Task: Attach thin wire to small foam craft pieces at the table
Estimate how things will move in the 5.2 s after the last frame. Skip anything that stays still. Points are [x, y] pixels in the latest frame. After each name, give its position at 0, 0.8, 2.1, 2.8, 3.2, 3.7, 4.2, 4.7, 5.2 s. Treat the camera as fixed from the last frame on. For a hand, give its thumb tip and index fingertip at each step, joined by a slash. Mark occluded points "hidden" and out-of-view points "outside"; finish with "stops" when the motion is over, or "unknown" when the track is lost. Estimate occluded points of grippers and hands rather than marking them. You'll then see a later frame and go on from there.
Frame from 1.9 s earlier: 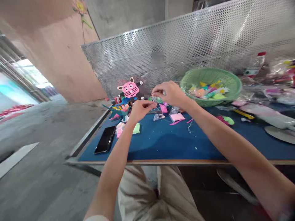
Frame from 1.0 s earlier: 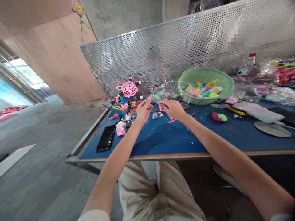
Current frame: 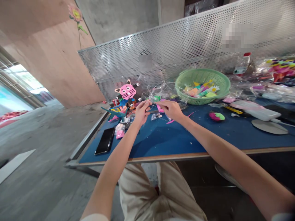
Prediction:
thin silver wire: [155, 96] [155, 98] [158, 102] [158, 100] [156, 96] [154, 95] [153, 95] [158, 101] [159, 102]
left hand: [150, 100]/[150, 101] [154, 102]/[154, 103] [156, 105]/[156, 104] [157, 107]/[156, 106] [154, 105]/[153, 104] [153, 103]/[152, 102] [152, 103]/[152, 102] [156, 106]/[156, 105] [157, 107]/[156, 106]
right hand: [162, 105]/[154, 104] [158, 104]/[154, 103] [163, 99]/[161, 100] [162, 100]/[162, 102] [169, 95]/[168, 93] [167, 94]/[170, 87] [167, 98]/[161, 93] [166, 101]/[163, 102] [167, 101]/[165, 103]

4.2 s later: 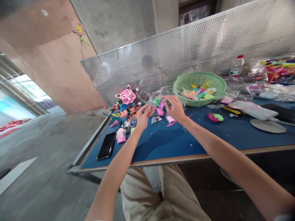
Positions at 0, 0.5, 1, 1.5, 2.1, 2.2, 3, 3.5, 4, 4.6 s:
thin silver wire: [152, 99] [157, 105] [158, 105] [158, 105] [157, 105] [156, 105] [157, 104] [152, 99] [149, 102] [164, 104]
left hand: [151, 107]/[151, 106] [156, 110]/[155, 109] [156, 110]/[156, 110] [157, 110]/[156, 110] [156, 109]/[155, 109] [155, 109]/[155, 109] [156, 110]/[156, 108] [149, 105]/[149, 105] [150, 105]/[149, 104] [167, 122]/[172, 125]
right hand: [165, 102]/[160, 97] [165, 105]/[163, 106] [165, 105]/[164, 106] [163, 103]/[164, 105] [160, 105]/[160, 107] [161, 104]/[160, 102] [162, 105]/[159, 108] [161, 102]/[161, 100] [156, 108]/[155, 106] [164, 98]/[166, 103]

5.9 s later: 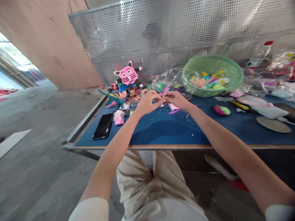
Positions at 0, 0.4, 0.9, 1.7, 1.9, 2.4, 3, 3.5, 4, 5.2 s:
thin silver wire: [162, 98] [162, 99] [161, 100] [158, 101] stops
left hand: [165, 100]/[160, 103] [168, 105]/[160, 104] [166, 105]/[158, 104] [163, 102]/[156, 102] [162, 102]/[156, 102] [161, 102]/[156, 102] [158, 101]/[156, 100] [162, 106]/[158, 101] [162, 103]/[158, 103] [164, 102]/[158, 106]
right hand: [162, 99]/[161, 99] [162, 99]/[161, 101] [161, 103]/[160, 105] [158, 101]/[157, 103] [158, 100]/[158, 103] [158, 98]/[158, 101] [160, 104]/[156, 101] [162, 103]/[159, 103] [163, 101]/[160, 102] [163, 98]/[162, 101]

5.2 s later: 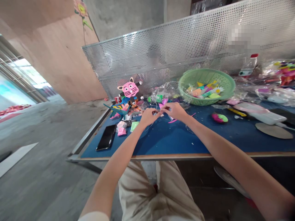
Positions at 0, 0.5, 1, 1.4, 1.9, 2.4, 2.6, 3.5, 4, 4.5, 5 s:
thin silver wire: [157, 113] [156, 113] [156, 112] [157, 111] [157, 110] [158, 95] [159, 99] [161, 107] [163, 107] [163, 107] [161, 104]
left hand: [163, 112]/[158, 116] [163, 111]/[157, 116] [161, 110]/[159, 112] [160, 108]/[161, 109] [163, 109]/[162, 108] [154, 101]/[157, 102] [151, 98]/[162, 106] [160, 103]/[162, 110] [164, 110]/[165, 117] [163, 115]/[164, 120] [161, 108]/[159, 104]
right hand: [162, 109]/[162, 112] [162, 108]/[162, 111] [162, 105]/[164, 108] [161, 105]/[161, 108] [160, 104]/[160, 105] [168, 91]/[170, 94] [164, 98]/[165, 100] [162, 107]/[164, 111] [164, 102]/[166, 108] [166, 100]/[167, 104] [165, 103]/[164, 106]

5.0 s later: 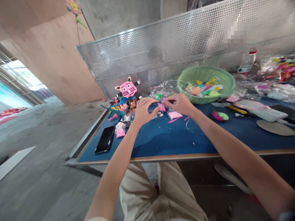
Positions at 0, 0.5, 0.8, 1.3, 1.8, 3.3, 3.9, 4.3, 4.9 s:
thin silver wire: [160, 103] [161, 104] [160, 103] [159, 98] [167, 109] [163, 116] stops
left hand: [160, 107]/[159, 103] [163, 109]/[160, 107] [163, 108]/[160, 109] [147, 99]/[149, 103] [158, 107]/[157, 111] [158, 110]/[155, 113] [159, 112]/[159, 114] [159, 111]/[159, 115] [157, 112]/[158, 112]
right hand: [164, 102]/[164, 106] [162, 104]/[163, 108] [162, 102]/[162, 104] [175, 91]/[173, 95] unknown

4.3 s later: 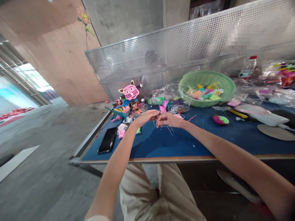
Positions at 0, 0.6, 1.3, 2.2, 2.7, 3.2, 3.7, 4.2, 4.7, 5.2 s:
left hand: [160, 114]/[160, 117] [158, 114]/[159, 114] [159, 114]/[157, 117] [159, 116]/[157, 118] [159, 118]/[156, 119] [158, 117]/[155, 117] [158, 114]/[156, 118] [160, 114]/[158, 116] [158, 118]/[159, 114] [160, 123]/[160, 114]
right hand: [158, 124]/[158, 126] [158, 123]/[158, 124] [157, 125]/[154, 122] [157, 126]/[156, 126] [157, 120]/[155, 121] [158, 120]/[157, 121] [158, 124]/[156, 124] [157, 124]/[156, 126] [160, 117]/[160, 120] [161, 115]/[162, 117]

